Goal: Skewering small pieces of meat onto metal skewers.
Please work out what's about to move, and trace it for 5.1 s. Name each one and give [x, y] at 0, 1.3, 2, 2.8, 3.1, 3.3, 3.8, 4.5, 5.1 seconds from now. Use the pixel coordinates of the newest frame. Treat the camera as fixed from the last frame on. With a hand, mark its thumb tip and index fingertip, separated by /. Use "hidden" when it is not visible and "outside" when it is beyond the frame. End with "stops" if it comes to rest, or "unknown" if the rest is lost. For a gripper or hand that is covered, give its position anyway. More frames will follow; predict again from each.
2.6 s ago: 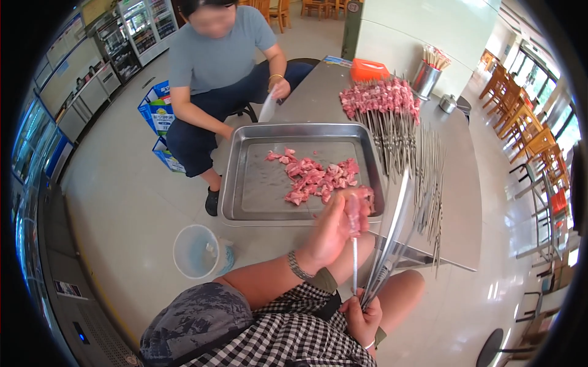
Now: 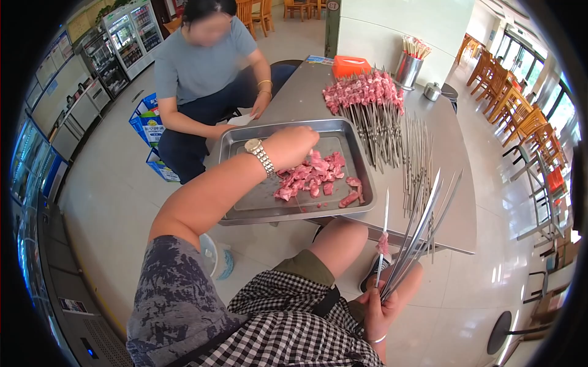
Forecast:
bunch of metal skewers: [413, 240] [330, 126] [367, 150] [352, 121] [361, 142] [375, 182] [371, 216] [372, 233] [365, 230]
metal skewer with meat: [383, 243] [310, 125] [363, 137] [335, 123] [345, 141] [351, 178] [344, 229] [344, 246] [338, 244]
chunk of raw meat: [383, 244] [308, 122] [363, 137] [334, 121] [344, 139] [350, 176] [344, 229] [345, 247] [338, 244]
fatty strip of raw meat: hidden hidden [267, 136] [275, 150] [282, 162] [285, 152] [296, 166] [319, 188] [315, 185]
left hand: [309, 152]/[309, 148] [295, 143]/[297, 150] [267, 114]/[267, 118] [272, 147]/[272, 141] [281, 162]/[285, 159] [279, 150]/[284, 147] [294, 160]/[303, 154] [315, 177]/[327, 168] [318, 186]/[319, 167]
right hand: [374, 290]/[375, 283] [317, 180]/[318, 164] [352, 195]/[354, 189] [346, 167]/[355, 165] [363, 184]/[361, 182] [365, 221]/[365, 218] [358, 271]/[358, 266] [358, 288]/[357, 282] [349, 284]/[349, 281]

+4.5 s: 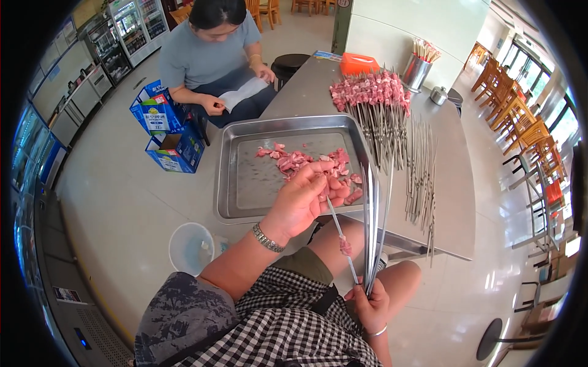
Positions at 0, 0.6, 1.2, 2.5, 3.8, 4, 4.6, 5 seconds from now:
fatty strip of raw meat: [324, 186] [321, 183] [324, 189] [325, 179] [323, 175] [325, 178] [336, 186] [337, 187]
left hand: [322, 175]/[333, 166] [324, 185]/[325, 165] [315, 177]/[332, 183] [328, 181]/[340, 184] [330, 186]/[340, 174] [333, 190]/[343, 179] [338, 189]/[345, 198] [338, 191]/[347, 202]

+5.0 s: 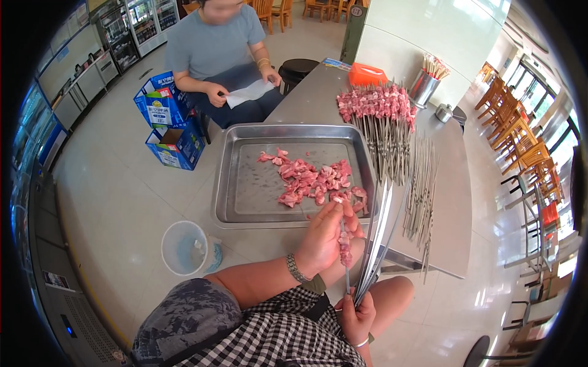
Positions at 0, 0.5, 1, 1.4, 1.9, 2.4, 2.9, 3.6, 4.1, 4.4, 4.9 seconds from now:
fatty strip of raw meat: [339, 201] [341, 212] [339, 213] [340, 212] [338, 213] [340, 224] [352, 239] [347, 221] [342, 217] [343, 218] [350, 241]
left hand: [340, 205]/[348, 216] [328, 191]/[358, 196] [332, 192]/[353, 191] [332, 193]/[355, 201] [335, 197]/[351, 197] [336, 198]/[345, 220] [346, 217]/[362, 228] [340, 204]/[349, 203] [335, 200]/[346, 198] [339, 203]/[355, 200] [349, 220]/[360, 230]

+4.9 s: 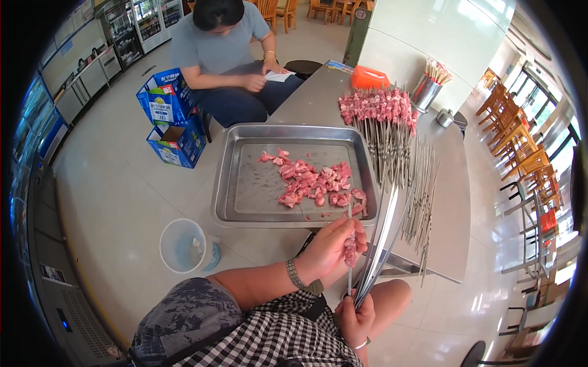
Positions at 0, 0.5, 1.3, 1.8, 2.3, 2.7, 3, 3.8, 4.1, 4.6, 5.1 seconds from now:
bunch of metal skewers: [380, 243] [380, 239] [400, 247] [362, 243] [365, 241] [367, 239] [368, 240] [368, 240] [375, 235] [376, 237] [363, 242]
metal skewer with meat: [350, 250] [347, 244] [369, 257] [333, 254] [337, 253] [340, 251] [340, 251] [339, 252] [345, 246] [346, 245] [339, 251]
chunk of raw meat: [350, 259] [357, 263] [368, 271] [336, 269] [339, 268] [342, 267] [343, 266] [341, 266] [345, 260] [348, 262] [341, 267]
fatty strip of raw meat: [350, 242] [359, 245] [370, 250] [332, 247] [335, 246] [337, 245] [339, 244] [339, 245] [345, 241] [346, 238] [337, 245]
piece of raw meat: [267, 158] [267, 158] [279, 154] [326, 176] [334, 192] [332, 193] [335, 195] [340, 213] [349, 231] [346, 219] [332, 212]
left hand: [349, 222]/[360, 232] [349, 227]/[353, 246] [278, 154]/[275, 151] [311, 166]/[325, 164] [326, 182]/[340, 175] [326, 181]/[339, 176] [329, 187]/[343, 180] [337, 198]/[346, 210] [345, 213]/[357, 224] [332, 196]/[344, 183] [327, 187]/[336, 175]
right hand: [348, 298]/[348, 296] [342, 292]/[343, 287] [362, 299]/[366, 293] [341, 299]/[341, 296] unknown

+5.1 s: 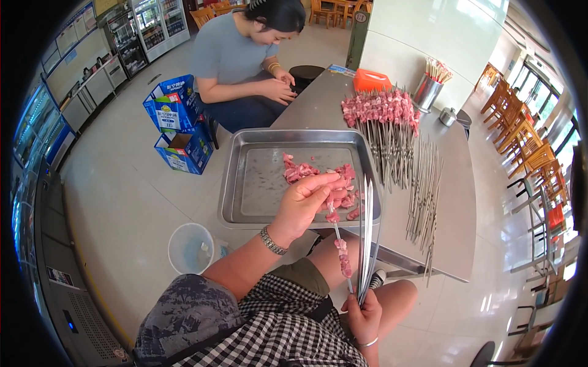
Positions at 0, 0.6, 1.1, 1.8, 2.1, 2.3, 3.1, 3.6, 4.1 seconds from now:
piece of raw meat: [333, 211] [334, 206] [338, 217] [343, 210] [341, 202] [339, 207] [341, 221] [341, 214] [348, 240]
left hand: [328, 188]/[337, 176] [329, 192]/[344, 186] [339, 202]/[349, 215] [336, 196]/[348, 185] [334, 193]/[347, 181] [334, 194]/[347, 189] [337, 200]/[347, 210] [333, 193]/[352, 201] [345, 214]/[353, 232]

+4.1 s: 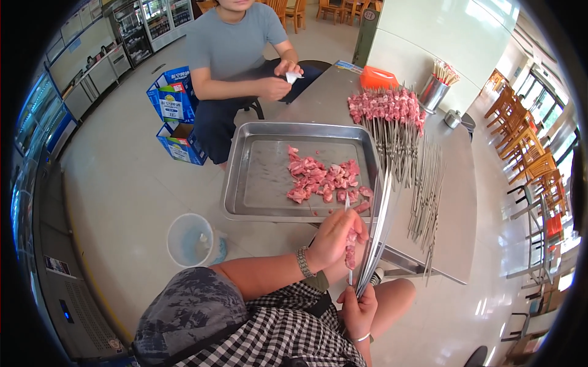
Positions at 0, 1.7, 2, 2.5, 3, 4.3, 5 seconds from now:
bunch of metal skewers: [377, 234] [423, 237] [426, 253] [425, 257] [388, 227] [415, 220] [391, 219]
metal skewer with meat: [350, 246] [392, 244] [394, 260] [393, 264] [359, 236] [388, 225] [365, 231]
chunk of raw meat: [350, 260] [390, 263] [389, 280] [388, 283] [359, 256] [386, 244] [368, 250]
fatty strip of raw meat: hidden [391, 252] [392, 269] [391, 272] [359, 243] [388, 230] [366, 237]
piece of raw meat: [351, 236] [392, 240] [396, 257] [395, 261] [364, 227] [389, 214] [363, 219]
piece of raw meat: hidden hidden hidden hidden hidden [299, 168] [311, 146]
left hand: [349, 209]/[356, 228] [322, 235]/[332, 235] [310, 251]/[321, 237] [323, 309]/[341, 295] [353, 196]/[372, 200] [295, 171]/[292, 168] [315, 130]/[318, 141]
right hand: [349, 288]/[350, 282] [386, 288]/[386, 282] [383, 301]/[387, 292] [378, 302]/[380, 296] [359, 280]/[358, 277] [385, 268]/[387, 265] [369, 276]/[368, 275]

